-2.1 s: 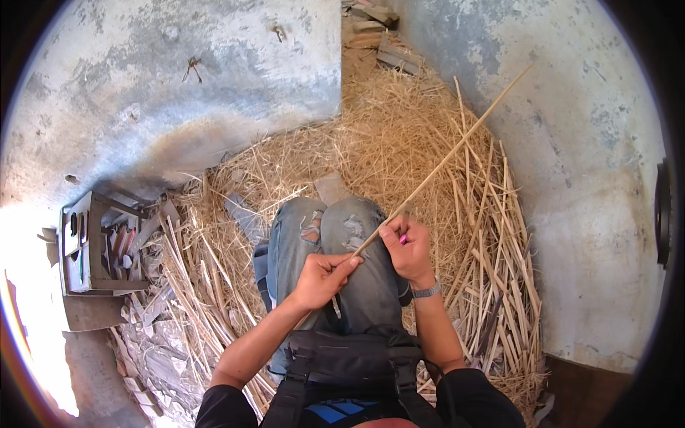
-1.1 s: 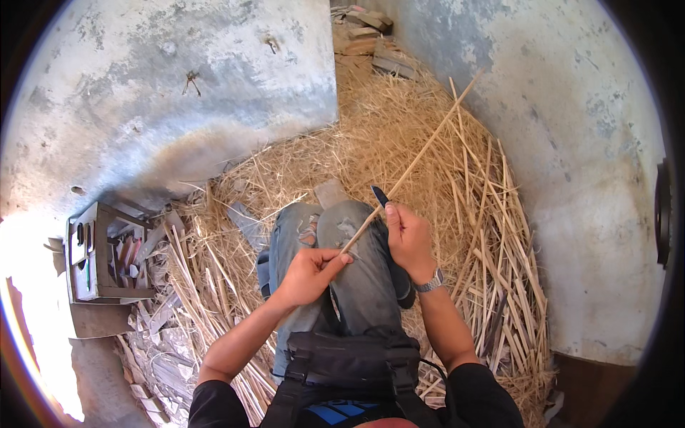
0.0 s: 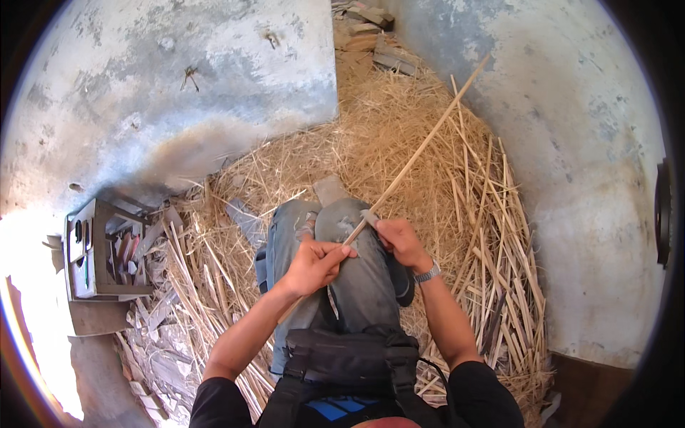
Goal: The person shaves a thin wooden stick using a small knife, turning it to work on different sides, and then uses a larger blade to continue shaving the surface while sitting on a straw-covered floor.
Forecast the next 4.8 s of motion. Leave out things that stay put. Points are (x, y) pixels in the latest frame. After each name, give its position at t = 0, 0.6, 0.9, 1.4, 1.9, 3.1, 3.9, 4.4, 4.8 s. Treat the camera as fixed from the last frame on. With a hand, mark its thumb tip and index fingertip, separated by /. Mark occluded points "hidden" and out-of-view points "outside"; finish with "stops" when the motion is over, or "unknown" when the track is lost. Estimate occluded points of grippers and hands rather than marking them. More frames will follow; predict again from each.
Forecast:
small knife with pink handle: (379, 225) (386, 221) (407, 212) (374, 208) (377, 220) (407, 195) (385, 218) (381, 222) (394, 216)
right hand: (380, 223)/(383, 245) (370, 233)/(381, 236) (382, 221)/(390, 226) (376, 208)/(373, 214) (373, 223)/(372, 232) (403, 197)/(398, 203) (385, 216)/(386, 239) (381, 219)/(374, 224) (393, 216)/(388, 238)

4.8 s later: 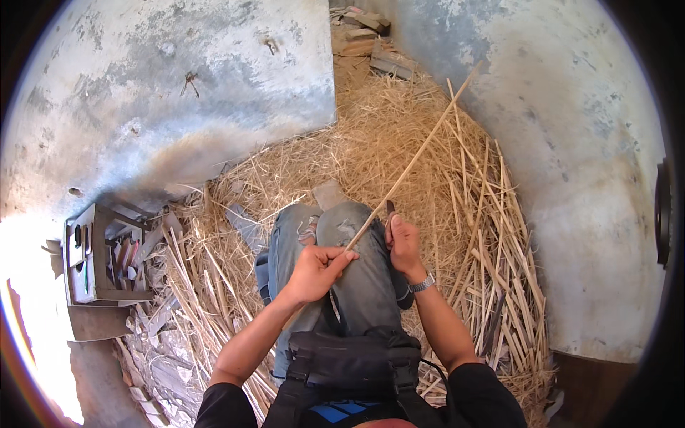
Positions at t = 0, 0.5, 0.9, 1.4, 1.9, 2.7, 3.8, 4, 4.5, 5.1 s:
thin wooden stick: (386, 198) (380, 201) (386, 193) (387, 201) (382, 192) (378, 189) (369, 192) (368, 196) (365, 198) (371, 193)
small knife with pink handle: (392, 218) (378, 223) (388, 226) (391, 219) (396, 211) (378, 212) (378, 193) (377, 198) (356, 220) (565, 344)
left hand: (351, 255)/(356, 260) (351, 253)/(355, 257) (347, 252)/(357, 260) (352, 256)/(355, 253) (344, 247)/(354, 257) (338, 240)/(351, 255) (332, 242)/(347, 252) (330, 242)/(345, 252) stops
right hand: (391, 218)/(386, 240) (373, 219)/(371, 228) (382, 225)/(384, 242) (367, 241)/(372, 245) (393, 215)/(396, 223) (376, 212)/(375, 227) (380, 195)/(383, 209) (378, 198)/(381, 213) (363, 211)/(367, 220) (629, 325)/(609, 316)

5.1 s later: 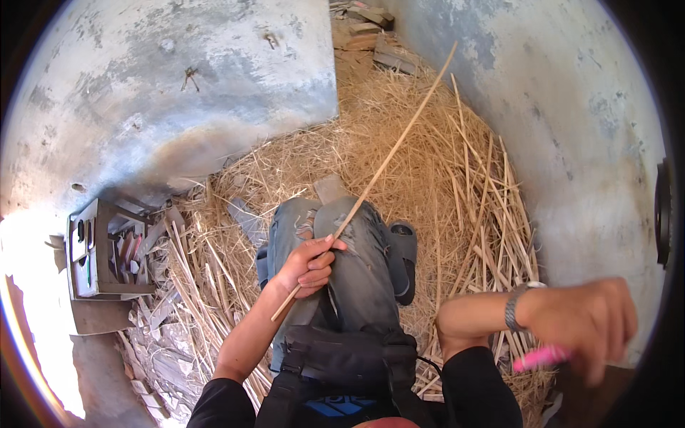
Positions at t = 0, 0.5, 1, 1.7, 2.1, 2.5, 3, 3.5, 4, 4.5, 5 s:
thin wooden stick: (369, 187) (363, 188) (394, 168) (390, 167) (379, 183) (374, 196) stops
small knife with pink handle: (562, 349) (531, 306) (380, 214) (381, 216) (393, 206) (373, 205) (387, 189) (392, 193) (388, 193) (386, 198) (378, 209)
left hand: (324, 236)/(342, 247) (319, 239)/(338, 250) (345, 241)/(358, 246) (343, 243)/(348, 225) (336, 252)/(341, 234) (339, 259)/(341, 241) (341, 258)/(344, 242) (340, 261)/(341, 242) (342, 262)/(343, 243) (343, 259)/(345, 240) (342, 255)/(346, 236)
right hand: (629, 333)/(609, 322) (557, 325)/(543, 323) (360, 221)/(372, 233) (359, 227)/(364, 228) (386, 213)/(387, 219) (376, 206)/(380, 218) (378, 202)/(383, 214) (375, 213)/(382, 223) (381, 206)/(388, 219) (376, 216)/(381, 224) (377, 209)/(383, 220)

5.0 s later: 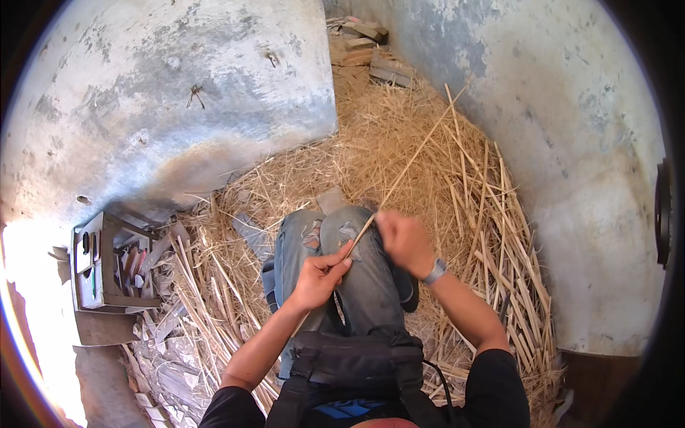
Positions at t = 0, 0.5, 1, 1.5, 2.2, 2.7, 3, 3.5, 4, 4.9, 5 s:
thin wooden stick: (380, 207) (380, 200) (375, 201) (376, 197) (383, 195) (378, 195) (385, 187) (398, 191) (384, 188) stops
small knife with pink handle: (381, 217) (377, 211) (364, 225) (363, 227) (388, 218) (380, 223) (406, 207) (408, 202) (394, 218) (381, 200) (375, 205)
left hand: (348, 262)/(352, 244) (340, 258)/(353, 243) (335, 253)/(350, 241) (339, 250)/(354, 237) (349, 255)/(358, 240) (348, 252)/(350, 232) (340, 247)/(355, 232) (344, 260)/(359, 257) (350, 256)/(360, 248) (352, 256)/(358, 243) (351, 256)/(357, 243)
right hand: (381, 217)/(387, 228) (383, 210)/(387, 220) (374, 221)/(380, 231) (366, 231)/(377, 241) (372, 227)/(377, 231) (366, 235)/(376, 241) (374, 227)/(393, 229) (386, 204)/(386, 217) (368, 231)/(378, 223) (382, 204)/(384, 215) (377, 205)/(381, 217)

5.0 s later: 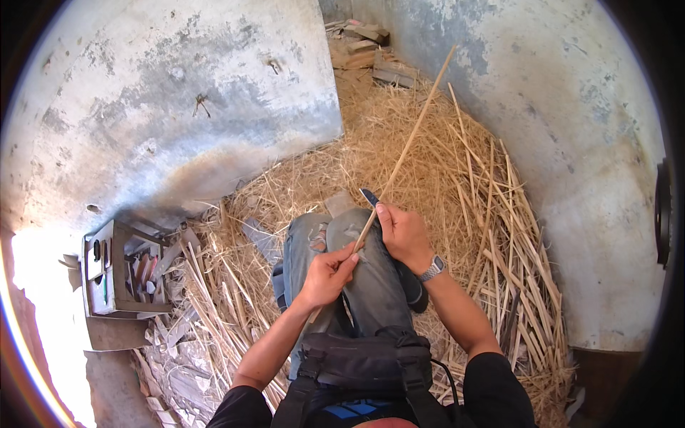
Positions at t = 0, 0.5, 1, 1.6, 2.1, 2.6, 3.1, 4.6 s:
thin wooden stick: (386, 188) (389, 189) (387, 191) (383, 186) (346, 147) (407, 176) (381, 207) (354, 146)
small knife with pink handle: (379, 207) (369, 234) (375, 223) (378, 230) (426, 214) (404, 198) (376, 218) (374, 311)
left hand: (357, 258)/(363, 244) (358, 258)/(362, 245) (360, 259)/(365, 244) (357, 250)/(357, 230) (317, 223)/(334, 212) (336, 265)/(347, 261) (342, 264)/(351, 266) (335, 234)/(348, 230)
right hand: (381, 206)/(385, 218) (373, 237)/(377, 247) (379, 219)/(380, 227) (367, 238)/(375, 240) (392, 236)/(398, 218) (384, 201)/(391, 212) (380, 217)/(381, 226) (368, 317)/(381, 312)

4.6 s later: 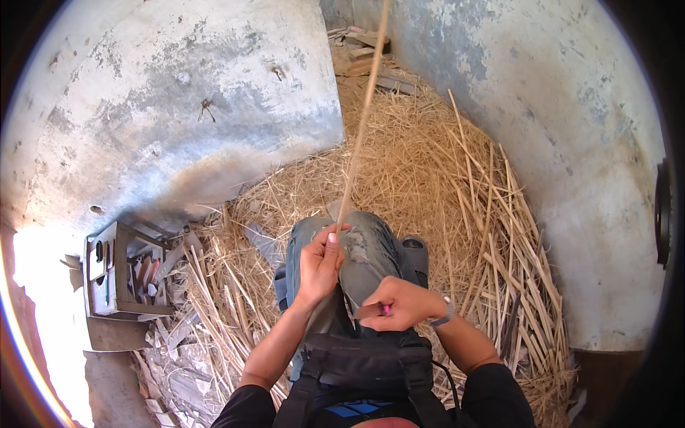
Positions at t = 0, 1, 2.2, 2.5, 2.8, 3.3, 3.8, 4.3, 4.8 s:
thin wooden stick: (356, 150) (273, 212) (328, 304) (299, 326) (333, 294) (329, 298) (330, 298) (331, 286) (331, 287)
small knife with pink handle: (376, 310) (400, 238) (370, 251) (412, 215) (380, 253) (400, 223) (384, 237) (414, 215) (373, 248)
left hand: (337, 235)/(350, 232) (353, 275)/(350, 254) (329, 305)/(336, 306) (303, 323)/(312, 321) (336, 294)/(343, 291) (335, 296)/(339, 295) (335, 299)/(339, 295) (334, 288)/(336, 283) (335, 288)/(337, 284)
right hand: (370, 316)/(382, 312) (383, 241)/(396, 244) (365, 254)/(382, 257) (407, 220)/(416, 233) (380, 252)/(392, 258) (390, 228)/(405, 237) (390, 235)/(403, 246) (409, 214)/(417, 226) (371, 251)/(388, 257)

